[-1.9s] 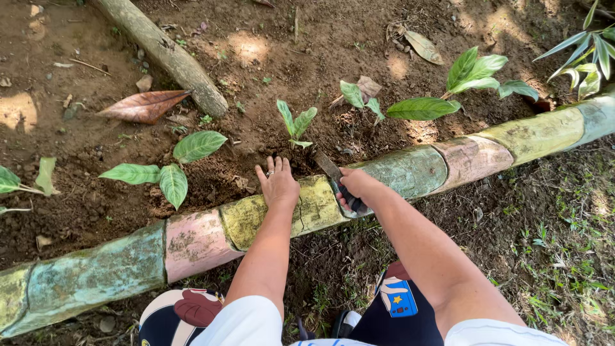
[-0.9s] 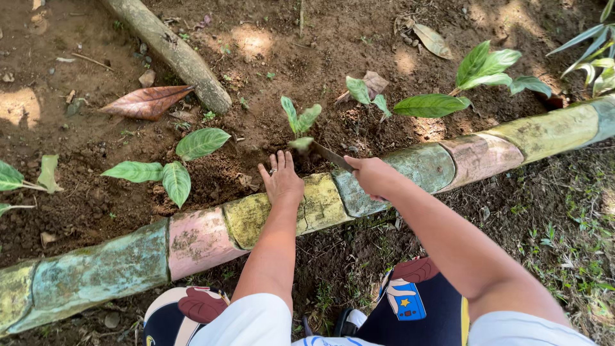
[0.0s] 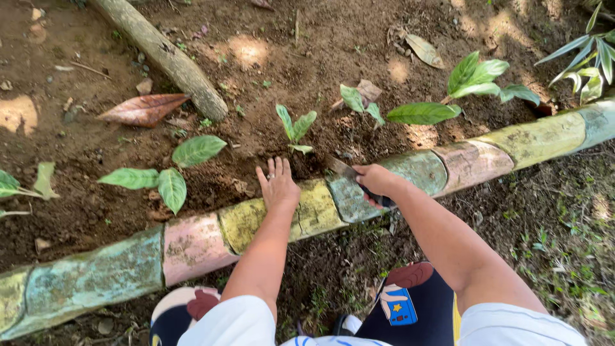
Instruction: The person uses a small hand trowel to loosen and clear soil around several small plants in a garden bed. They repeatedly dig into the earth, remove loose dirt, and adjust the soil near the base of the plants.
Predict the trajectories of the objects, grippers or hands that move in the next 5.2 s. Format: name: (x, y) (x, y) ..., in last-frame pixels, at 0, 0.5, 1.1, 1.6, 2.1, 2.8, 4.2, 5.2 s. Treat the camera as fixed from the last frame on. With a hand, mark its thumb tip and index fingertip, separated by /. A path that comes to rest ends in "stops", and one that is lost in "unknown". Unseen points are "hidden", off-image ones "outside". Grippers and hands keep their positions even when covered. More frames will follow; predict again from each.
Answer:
knife-like trowel with black handle: (355, 176) (351, 151) (347, 147) (347, 134) (349, 154) (344, 155) (351, 162) (357, 157)
left hand: (285, 188)/(284, 159) (282, 183)/(281, 154) (286, 181)/(283, 155) (287, 180)/(282, 154) (290, 179)/(280, 154) stops
right hand: (358, 180)/(352, 167) (366, 161)/(352, 144) (356, 152)/(348, 143) (356, 137)/(346, 131) (361, 159)/(354, 147) (350, 164)/(346, 151) (353, 173)/(351, 158) (368, 164)/(362, 149)

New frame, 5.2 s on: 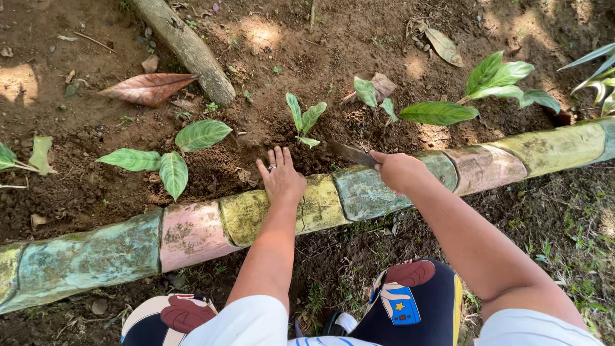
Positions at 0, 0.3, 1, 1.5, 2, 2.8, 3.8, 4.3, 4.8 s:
knife-like trowel with black handle: (365, 160) (363, 174) (341, 168) (352, 167) (344, 169) (349, 164) (327, 171) (328, 183) (294, 182)
left hand: (296, 176)/(285, 147) (295, 174)/(285, 147) (294, 178)/(281, 148) (287, 176)/(281, 145) (286, 175)/(282, 145) (282, 171)/(282, 144) (272, 173)/(273, 149) (271, 173)/(262, 144) (268, 172)/(260, 141)
right hand: (376, 168)/(370, 152) (368, 177)/(363, 165) (353, 176)/(340, 168) (372, 171)/(362, 166) (364, 181)/(363, 172) (357, 167)/(345, 161) (344, 168)/(345, 172) (333, 192)/(332, 190) (301, 196)/(303, 196)

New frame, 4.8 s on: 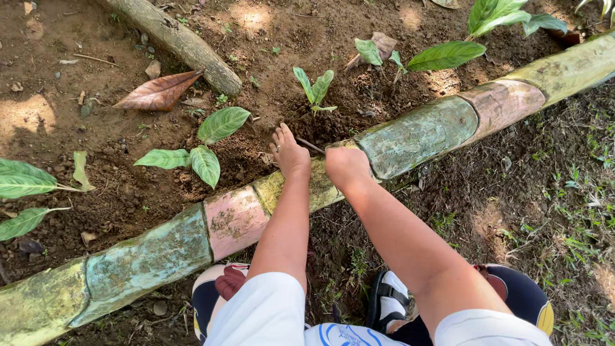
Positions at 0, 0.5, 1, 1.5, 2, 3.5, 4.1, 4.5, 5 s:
knife-like trowel with black handle: (322, 152) (339, 141) (381, 122) (381, 122) (371, 102) (380, 89) (364, 95) (381, 92) (379, 109)
left hand: (293, 150)/(280, 122) (298, 150)/(290, 120) (296, 152)/(287, 122) (293, 151)/(282, 129) (300, 157)/(291, 147) (297, 134)/(284, 118) (305, 112)/(311, 97) (302, 114)/(303, 109) (323, 135)/(305, 115)
right hand: (332, 163)/(333, 163) (357, 146)/(366, 146) (403, 129)/(383, 119) (392, 126)/(382, 116) (380, 107)/(368, 96) (393, 92)/(382, 85) (376, 99)/(365, 90) (399, 93)/(385, 87) (398, 113)/(380, 105)

